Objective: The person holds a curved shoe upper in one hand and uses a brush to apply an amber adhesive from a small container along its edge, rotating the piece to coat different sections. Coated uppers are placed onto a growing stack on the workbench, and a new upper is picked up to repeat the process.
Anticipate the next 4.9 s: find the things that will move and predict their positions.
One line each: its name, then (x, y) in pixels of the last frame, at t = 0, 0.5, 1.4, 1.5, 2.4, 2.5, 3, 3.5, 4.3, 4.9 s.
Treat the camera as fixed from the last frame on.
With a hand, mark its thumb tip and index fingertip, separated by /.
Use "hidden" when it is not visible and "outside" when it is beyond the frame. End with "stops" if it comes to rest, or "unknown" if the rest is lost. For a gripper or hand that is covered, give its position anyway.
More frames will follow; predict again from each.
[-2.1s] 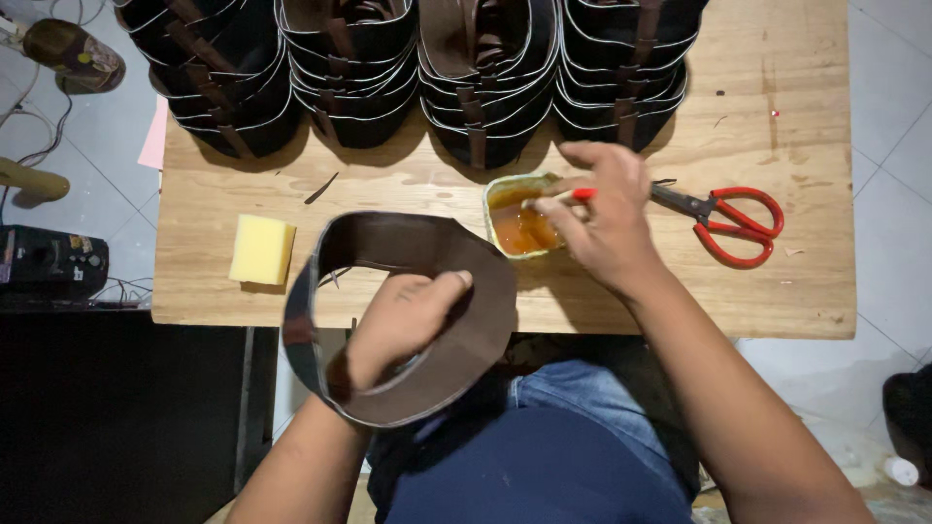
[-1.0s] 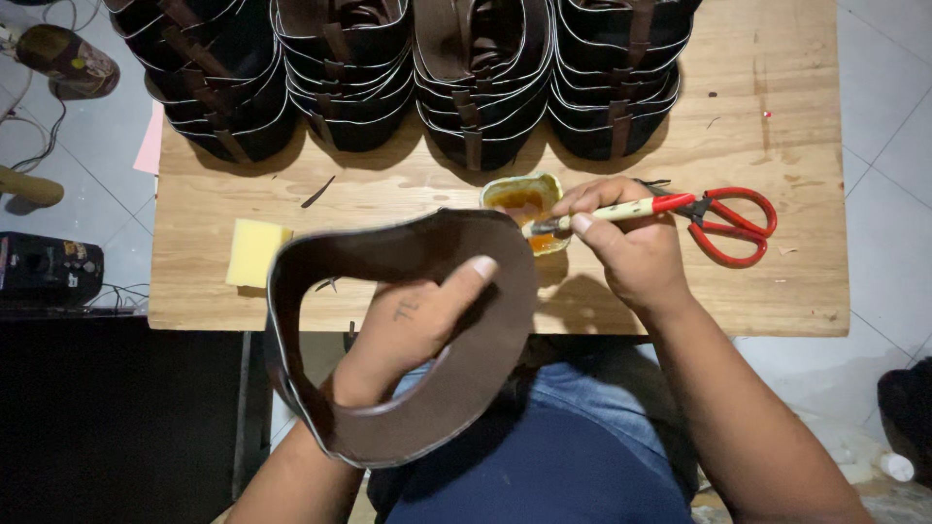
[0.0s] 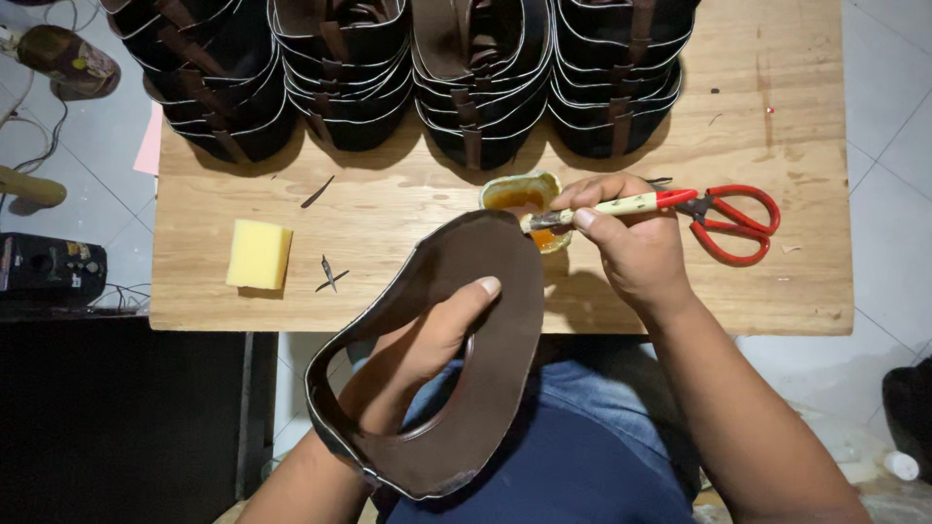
black and brown shoe upper: (478, 357) (464, 340) (471, 315) (479, 324) (427, 285) (421, 284) (411, 245) (464, 258) (458, 240) (481, 256)
red-tipped glue brush: (609, 208) (610, 211) (598, 229) (598, 217) (583, 203) (565, 200) (592, 223) (605, 208) (599, 230) (604, 198)
left hand: (485, 286)/(507, 280) (472, 272)/(498, 263) (474, 250)/(505, 268) (485, 265)/(505, 262) (415, 217)/(425, 217) (406, 225)/(415, 227) (432, 255)/(445, 280) (505, 279)/(517, 303) (493, 258)/(503, 281) (516, 280)/(512, 300)
right hand: (583, 220)/(587, 208) (580, 218)/(584, 207) (568, 230)/(571, 221) (573, 222)/(574, 211) (558, 212)/(563, 200) (545, 211)/(554, 197) (572, 226)/(569, 226) (576, 211)/(574, 203) (566, 238)/(568, 229) (574, 204)/(580, 187)

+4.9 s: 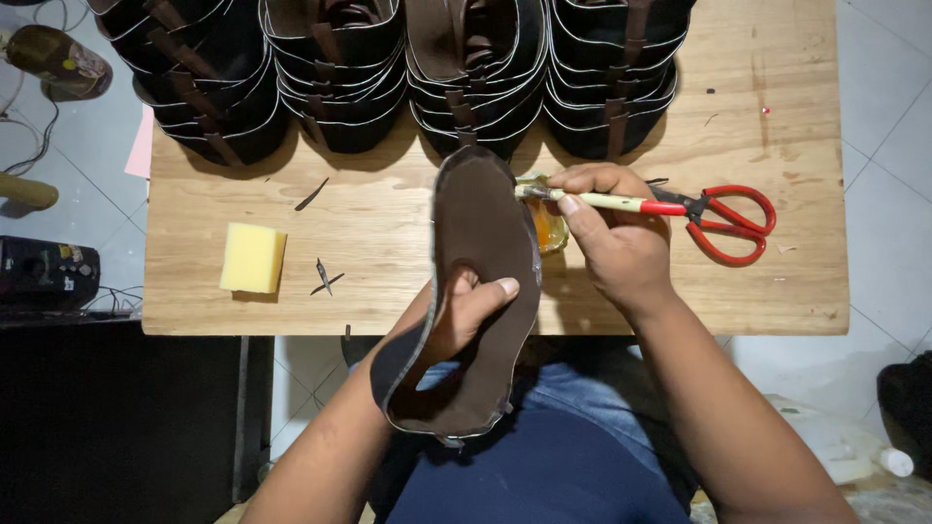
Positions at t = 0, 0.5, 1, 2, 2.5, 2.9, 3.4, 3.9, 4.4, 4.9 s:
black and brown shoe upper: (478, 259) (458, 243) (469, 246) (430, 213) (448, 218) (436, 216) (440, 199) (456, 201) stops
red-tipped glue brush: (600, 199) (600, 238) (594, 222) (586, 259) (582, 237) (607, 225) (599, 259) (584, 263) (605, 240) (610, 236)
left hand: (513, 283)/(509, 303) (494, 254)/(503, 252) (502, 263)/(513, 264) (475, 236)/(482, 225) (488, 240)/(495, 225) (475, 268)/(471, 219) (479, 258)/(471, 229) (479, 258)/(466, 239) (481, 265)/(489, 209) (481, 266)/(481, 228)
right hand: (571, 206)/(576, 189) (571, 245)/(573, 234) (563, 228)/(564, 213) (556, 261)/(556, 250) (551, 244)/(551, 230) (584, 228)/(586, 214) (570, 259)/(574, 240) (555, 267)/(554, 255) (580, 252)/(580, 234) (584, 250)/(588, 232)

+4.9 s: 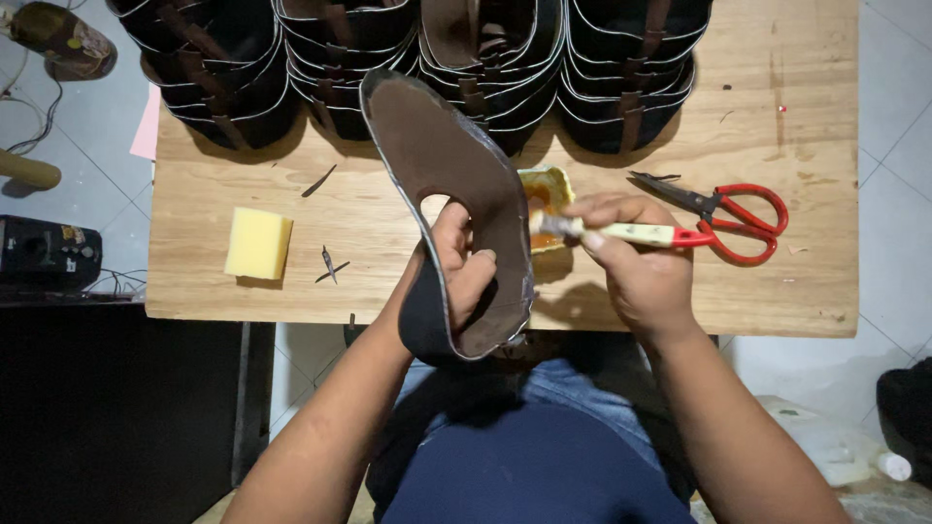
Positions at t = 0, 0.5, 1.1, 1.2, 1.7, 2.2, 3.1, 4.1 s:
black and brown shoe upper: (459, 192) (461, 199) (455, 198) (457, 198) (457, 204) (419, 229) (420, 212) (762, 87)
red-tipped glue brush: (622, 231) (599, 266) (607, 245) (601, 243) (594, 256) (591, 284) (606, 206) (606, 206)
left hand: (488, 258)/(489, 220) (480, 244)/(473, 223) (479, 246)/(466, 227) (484, 249)/(474, 223) (481, 260)/(474, 235) (447, 238)/(453, 230) (480, 237)/(477, 239) (448, 228)/(414, 180)
right hand: (594, 245)/(598, 227) (570, 272)/(569, 253) (575, 256)/(575, 241) (570, 256)/(568, 241) (565, 268)/(563, 252) (569, 308)/(560, 297) (539, 348)/(549, 293) (694, 277)/(706, 256)

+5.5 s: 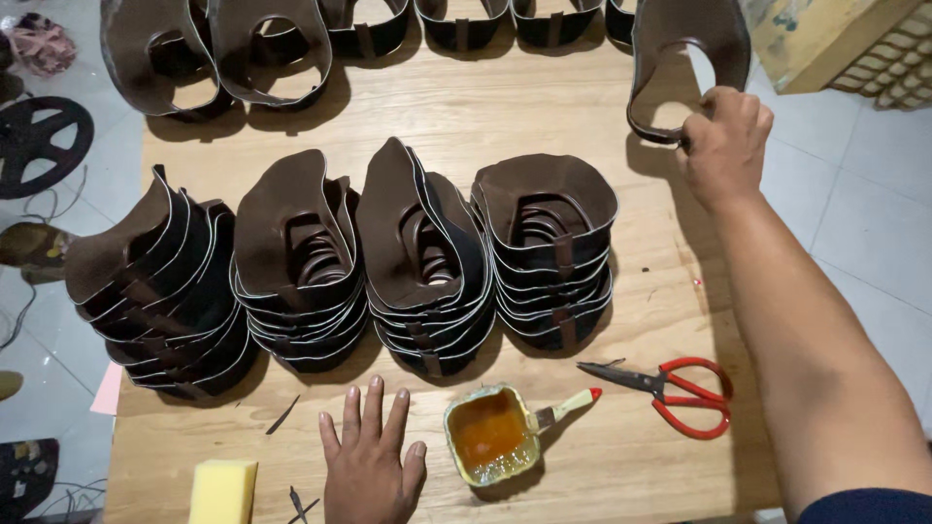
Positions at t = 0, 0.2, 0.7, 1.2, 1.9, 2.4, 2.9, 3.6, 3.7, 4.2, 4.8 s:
black and brown shoe upper: (692, 44) (675, 35) (457, 45) (391, 49) (393, 50) (395, 69) (395, 69) hidden hidden hidden hidden
red-tipped glue brush: (564, 409) (564, 409) (564, 409) (564, 409) (564, 409) (564, 409) (564, 409) (564, 409) (564, 409) (564, 409) (588, 400)
black and brown shoe upper: (546, 211) (546, 211) (546, 211) (546, 211) (546, 211) (546, 211) (526, 217) (355, 492) (364, 509) (386, 506) (367, 503)
left hand: (421, 444)/(401, 389) (421, 444)/(399, 393) (424, 448)/(403, 393) (432, 449)/(411, 394) (436, 451)/(414, 394) (432, 443)/(412, 389) (429, 435)/(407, 379) (458, 521)/(480, 468) outside/(466, 466) (440, 512)/(434, 456) (437, 507)/(446, 456)
right hand: (678, 146)/(686, 137) (660, 130)/(669, 119) (482, 96)/(485, 82) (413, 97)/(412, 95) (396, 115)/(417, 91) (433, 115)/(440, 61) (566, 216)/(557, 183) outside outside (538, 455)/(551, 448) (589, 370)/(571, 379)

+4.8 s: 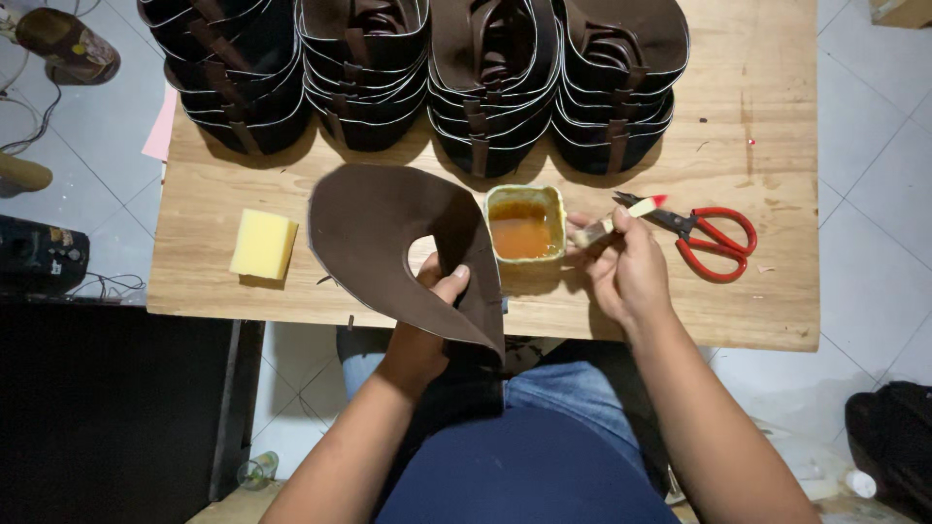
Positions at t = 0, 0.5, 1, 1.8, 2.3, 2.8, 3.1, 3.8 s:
red-tipped glue brush: (617, 220) (569, 209) (599, 226) (567, 230) (567, 247) (593, 239) (592, 231) (591, 243)
black and brown shoe upper: (411, 233) (419, 244) (431, 221) (450, 210) (451, 217) (565, 303) (558, 297) (459, 223)
left hand: (462, 276)/(475, 244) (460, 269)/(463, 254) (472, 255)/(491, 256) (499, 256)/(520, 269) (496, 248)/(506, 252) (468, 246)/(476, 214) (462, 244)/(473, 216) (482, 224)/(486, 206)
right hand: (621, 206)/(600, 214) (549, 221)/(560, 213) (574, 242)/(576, 227) (543, 233)/(547, 210) (542, 260)/(545, 245) (554, 265)/(555, 241) (563, 242)/(571, 225) (550, 251)/(556, 236)

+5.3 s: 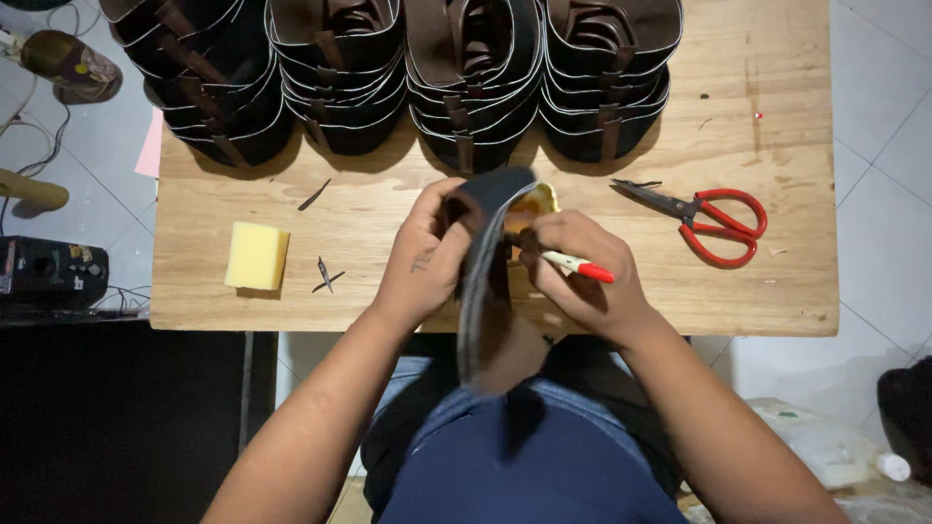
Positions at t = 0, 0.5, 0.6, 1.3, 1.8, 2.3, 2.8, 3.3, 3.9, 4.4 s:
red-tipped glue brush: (561, 259) (572, 253) (571, 241) (573, 240) (571, 209) (544, 248) (543, 207) (586, 227) (595, 214) (577, 232)
black and brown shoe upper: (492, 269) (492, 264) (497, 263) (518, 235) (453, 235) (458, 228) (463, 238) (437, 247) (512, 241) (472, 250)
left hand: (470, 219)/(473, 187) (466, 217)/(471, 187) (470, 219)/(474, 186) (471, 217)/(480, 186) (473, 217)/(464, 170) (473, 220)/(471, 177) (458, 211)/(445, 159) (460, 221)/(467, 201) (492, 223)/(495, 220) (485, 211)/(492, 195)
right hand: (542, 267)/(543, 250) (533, 252)/(536, 237) (531, 248)/(529, 231) (537, 237)/(529, 220) (548, 216)/(548, 200) (522, 252)/(517, 233) (527, 219)/(531, 203) (560, 236)/(564, 225) (558, 226)/(562, 217) (545, 244)/(547, 236)

